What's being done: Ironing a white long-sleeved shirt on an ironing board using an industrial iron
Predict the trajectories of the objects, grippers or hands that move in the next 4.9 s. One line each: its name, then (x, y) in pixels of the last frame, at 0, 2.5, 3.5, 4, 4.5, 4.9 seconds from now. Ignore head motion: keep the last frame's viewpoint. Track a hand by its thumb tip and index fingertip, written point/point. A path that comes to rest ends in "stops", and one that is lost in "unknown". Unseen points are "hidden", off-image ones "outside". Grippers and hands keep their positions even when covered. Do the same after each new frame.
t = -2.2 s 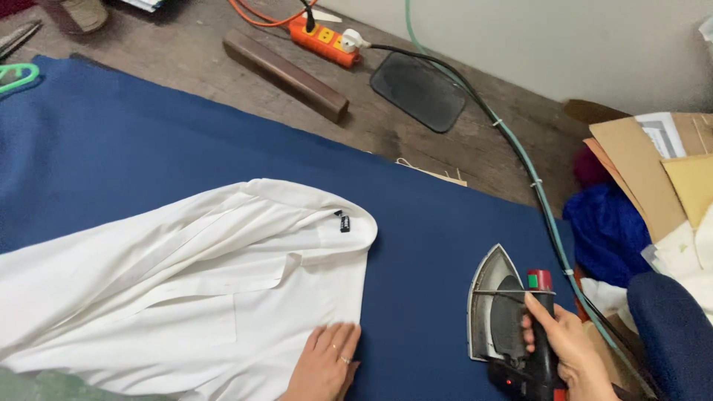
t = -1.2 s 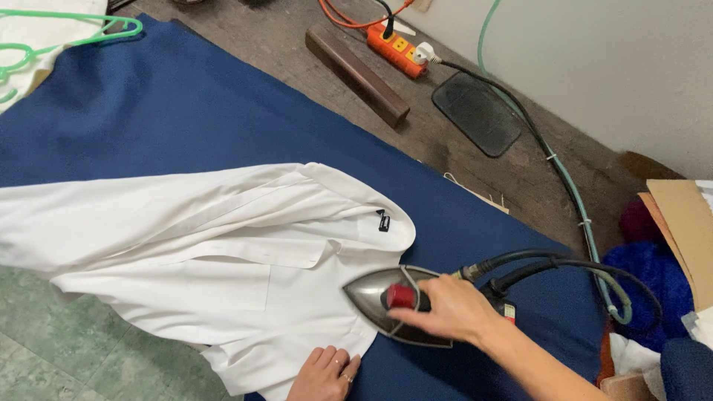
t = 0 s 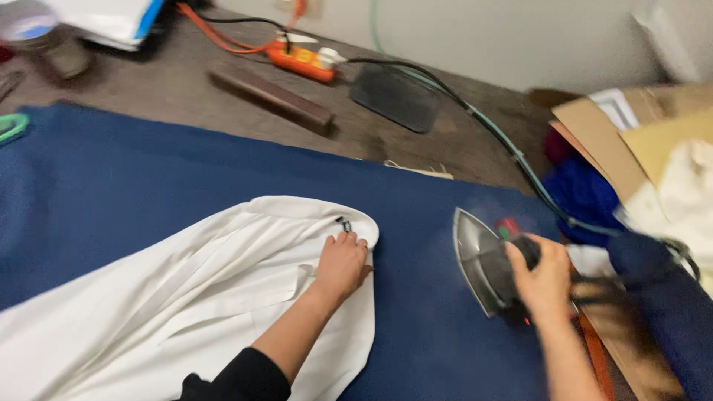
white long-sleeved shirt: (217, 301) (132, 240) (121, 232) (143, 235) stops
industrial steam iron: (501, 267) (510, 270) (510, 270) (509, 265) (481, 278) (428, 297)
left hand: (370, 269)/(362, 248) (84, 143)/(53, 157) (258, 243)/(258, 216) (355, 287)/(353, 281) (346, 263)/(340, 266) (355, 262)/(349, 257)
right hand: (510, 245)/(527, 237) (436, 281)/(438, 273) (451, 251)/(455, 246) (518, 250)/(518, 261) (470, 262)/(480, 275) (403, 295)/(433, 300)

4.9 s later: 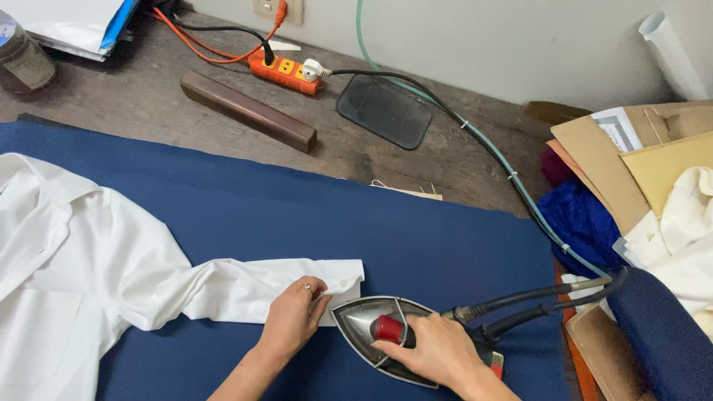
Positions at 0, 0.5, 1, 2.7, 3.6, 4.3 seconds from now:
white long-sleeved shirt: (89, 278) (88, 276) (77, 282) (75, 302) (139, 286) (157, 296)
industrial steam iron: (401, 340) (389, 290) (382, 259) (466, 256) stops
left hand: (326, 296)/(320, 291) (327, 232)/(325, 230) (294, 231)/(289, 234) unknown
right hand: (371, 342)/(405, 344) (354, 278)/(382, 280) (358, 250)/(386, 262) (363, 258)/(372, 257) (433, 355)/(426, 362) (488, 368)/(487, 360)

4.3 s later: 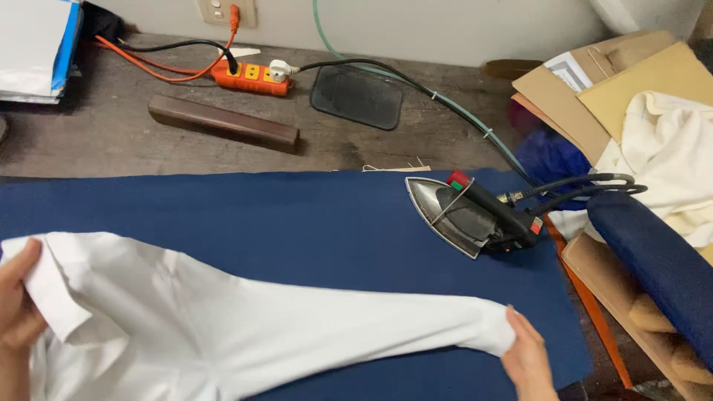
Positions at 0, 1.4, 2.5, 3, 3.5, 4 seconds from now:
white long-sleeved shirt: (184, 329) (222, 323) (199, 318) (205, 315) (204, 320) (195, 317)
left hand: (37, 244)/(63, 244) (216, 302)/(230, 277) (326, 353)/(338, 311) (214, 249)/(201, 222) (185, 252)/(161, 243) (284, 311)/(285, 269)
right hand: (507, 313)/(503, 306) (516, 319)/(516, 320) (349, 342)/(349, 303) (403, 329)/(411, 293) (403, 329)/(411, 293) (388, 335)/(396, 298)

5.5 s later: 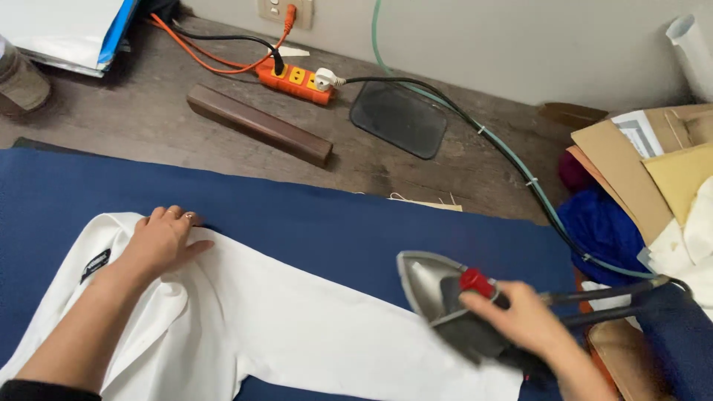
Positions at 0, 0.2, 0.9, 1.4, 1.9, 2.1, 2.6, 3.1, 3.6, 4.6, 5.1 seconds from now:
white long-sleeved shirt: (206, 323) (201, 324) (206, 318) (180, 343) (189, 357) (190, 357) (187, 352) (182, 350) (184, 333) (188, 321) (181, 328)
industrial steam iron: (462, 310) (428, 349) (351, 336) (269, 303) (321, 355) (371, 360) (412, 365) (323, 350) (370, 259) (473, 251) (473, 251)
left hand: (209, 245)/(197, 223) (211, 242)/(192, 227) (195, 240)/(181, 228) (185, 253)/(179, 243) (194, 281)/(194, 262) (189, 277)/(191, 258) (186, 275)/(192, 256) (185, 266)/(195, 257) (175, 264)/(181, 255) (44, 230)/(24, 240) (59, 221)/(47, 240)
right hand: (462, 299)/(466, 310) (417, 348)/(431, 352) (318, 331)/(349, 339) (225, 298)/(269, 301) (284, 398)/(327, 368) (343, 396)/(387, 377) (388, 395)/(429, 385) (279, 376)/(326, 366) (336, 248)/(365, 265) (491, 352)/(493, 351) (470, 353)/(473, 341)

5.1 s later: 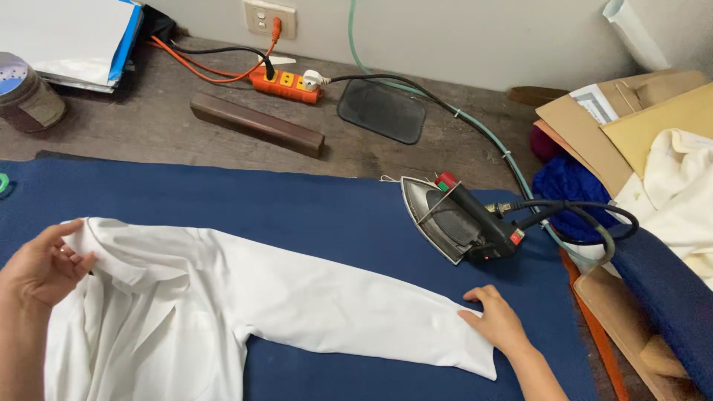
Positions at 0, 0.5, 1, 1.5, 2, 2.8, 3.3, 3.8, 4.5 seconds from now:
white long-sleeved shirt: (195, 306) (206, 297) (208, 308) (205, 312) (196, 320) (204, 322) (205, 319) (199, 323) (193, 318)
industrial steam iron: (457, 221) (457, 221) (454, 225) (420, 242) (298, 296) (446, 342) (358, 317) (415, 349) (474, 233)
left hand: (76, 219)/(66, 238) (91, 203)/(83, 210) (196, 243)/(169, 223) (202, 249)/(207, 232) (220, 259)/(206, 232) (219, 260)/(206, 231) (219, 260)/(206, 231) (219, 260)/(206, 230) (129, 227)/(93, 229)
right hand: (463, 313)/(465, 304) (473, 302)/(477, 298) (457, 207)/(471, 201) (396, 221)/(418, 235) (266, 308)/(308, 290) (435, 374)/(460, 345) (336, 344)/(370, 323) (411, 375)/(426, 346) (462, 209)/(486, 225)

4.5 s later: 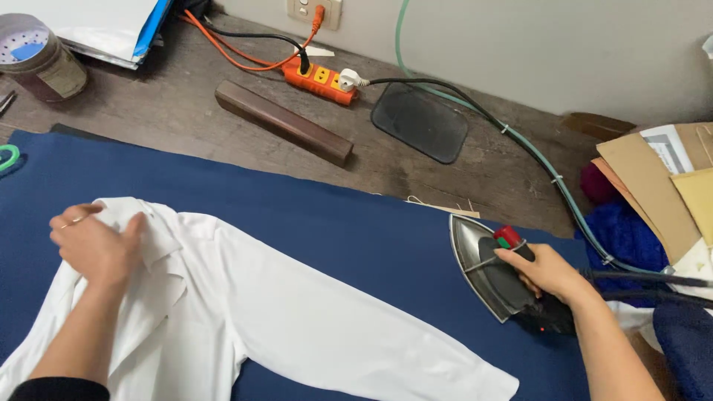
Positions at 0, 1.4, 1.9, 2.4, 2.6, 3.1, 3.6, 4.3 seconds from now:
white long-sleeved shirt: (195, 312) (64, 111) (244, 285) (249, 305) (249, 305) (243, 300) (255, 307) (250, 303)
right hand: (498, 252)/(524, 275) (546, 275)/(557, 268) outside/(544, 392) outside/(571, 389) (566, 364)/(566, 351) (553, 357)/(545, 348) (484, 379)/(473, 369) (467, 376)/(473, 346)

